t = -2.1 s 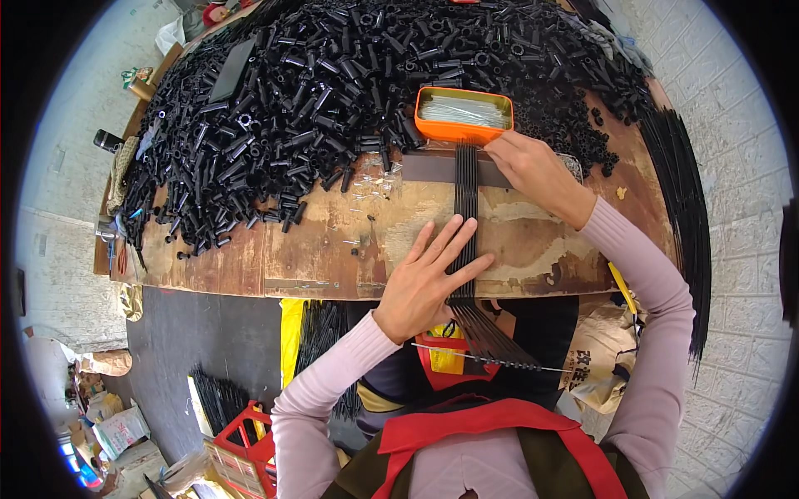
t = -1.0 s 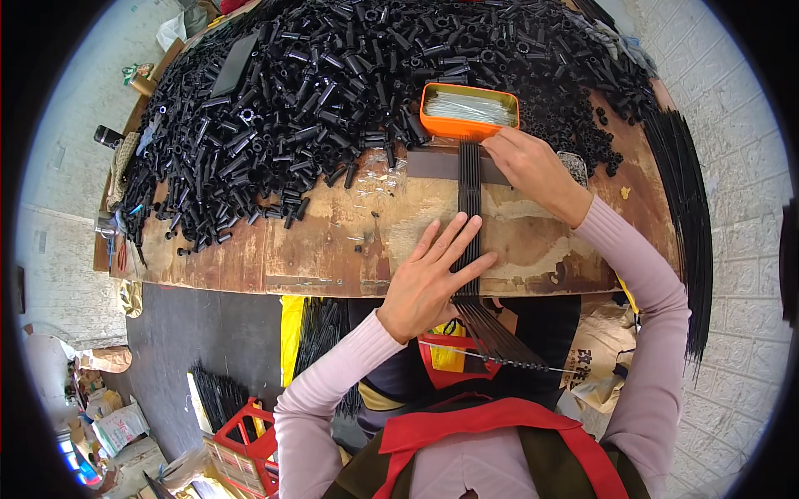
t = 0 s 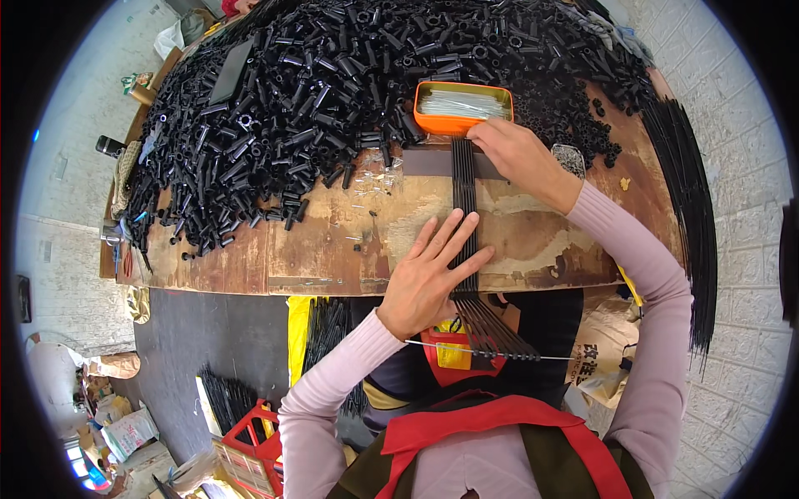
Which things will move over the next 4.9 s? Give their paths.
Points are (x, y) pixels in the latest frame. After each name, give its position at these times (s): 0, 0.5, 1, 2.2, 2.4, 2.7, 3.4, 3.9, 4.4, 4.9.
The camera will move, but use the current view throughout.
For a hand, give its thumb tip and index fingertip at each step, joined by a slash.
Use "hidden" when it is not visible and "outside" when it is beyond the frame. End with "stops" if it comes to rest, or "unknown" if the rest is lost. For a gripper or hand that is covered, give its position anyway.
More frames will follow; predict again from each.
bundle of black umbrella ribs: (466, 249) (463, 250) (465, 249) (460, 290) (460, 291) (461, 293) (460, 294) (461, 294) (459, 286) (560, 309)
left hand: (445, 278)/(493, 248) (447, 277)/(492, 248) (447, 291)/(492, 245) (437, 296)/(491, 265) (437, 295)/(491, 264) (437, 295)/(491, 264) (437, 297)/(490, 264) (439, 298)/(488, 263) (453, 230)/(470, 194) (519, 312)/(536, 325)
right hand: (483, 146)/(477, 136) (501, 145)/(497, 136) (487, 143)/(480, 135) (509, 156)/(491, 141) (509, 158)/(490, 144) (507, 157)/(488, 144) (502, 149)/(495, 142) (500, 148)/(492, 141) (504, 373)/(442, 327) (744, 234)/(620, 197)

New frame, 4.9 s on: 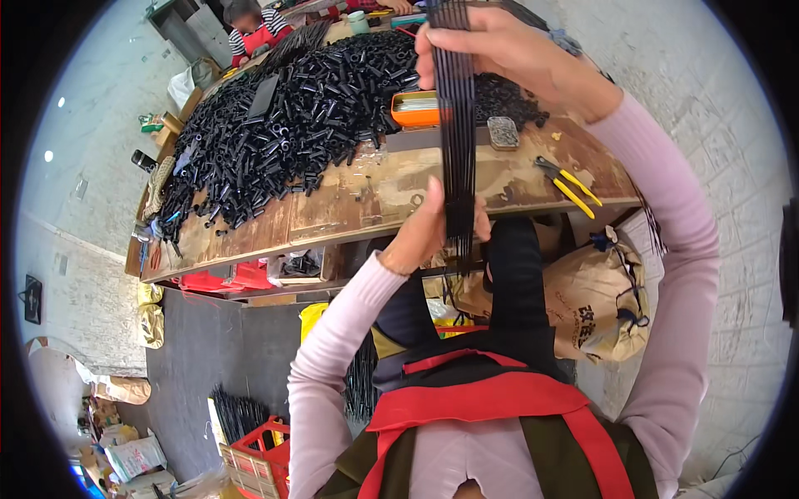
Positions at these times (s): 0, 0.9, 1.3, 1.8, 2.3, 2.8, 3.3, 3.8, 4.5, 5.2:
bundle of black umbrella ribs: (458, 143) (479, 229) (456, 249) (453, 254) (452, 246) (451, 250) (454, 271) (456, 353) stops
black plastic umbrella runner: hidden hidden hidden hidden hidden hidden (449, 172) (368, 259) (393, 272) (396, 269)
black plastic flanged sleeve: hidden hidden hidden hidden hidden hidden hidden (354, 281) (369, 293) (372, 292)
left hand: (459, 190)/(482, 211) (482, 252)/(477, 220) (460, 323)/(447, 321) (404, 280)/(407, 269) (342, 130)/(344, 125) (345, 164)/(354, 157) (475, 191)/(468, 178) (369, 261)/(376, 254) (385, 278)/(396, 269) (394, 279)/(392, 260)
right hand: (430, 37)/(418, 60) (471, 131)/(464, 175) (448, 258)/(445, 283) (459, 254)/(448, 251) (448, 238)/(444, 242) (444, 243)/(440, 244) (454, 247)/(433, 257) (430, 309)/(426, 309) stops

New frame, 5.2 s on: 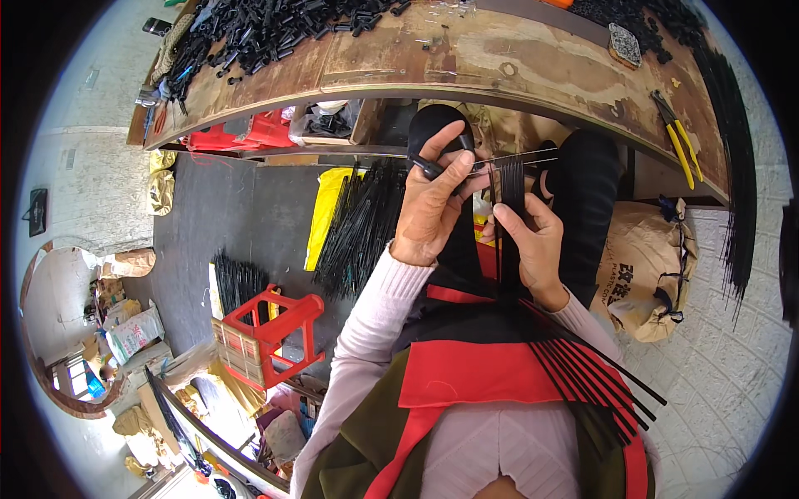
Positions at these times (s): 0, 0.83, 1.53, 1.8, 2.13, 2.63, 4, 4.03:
black plastic umbrella runner: (467, 143) (471, 148) (471, 151) (471, 155) (468, 158) (475, 157) stops
black plastic flanged sleeve: (426, 166) (426, 168) (427, 169) (424, 176) (421, 184) (426, 179) (443, 184) (443, 183)
left hand: (463, 157)/(462, 131) (459, 156)/(458, 129) (462, 159)/(466, 145) (460, 167)/(465, 149) (469, 183)/(465, 152) (470, 178)/(468, 150) (469, 179)/(490, 166) (467, 178)/(490, 166)

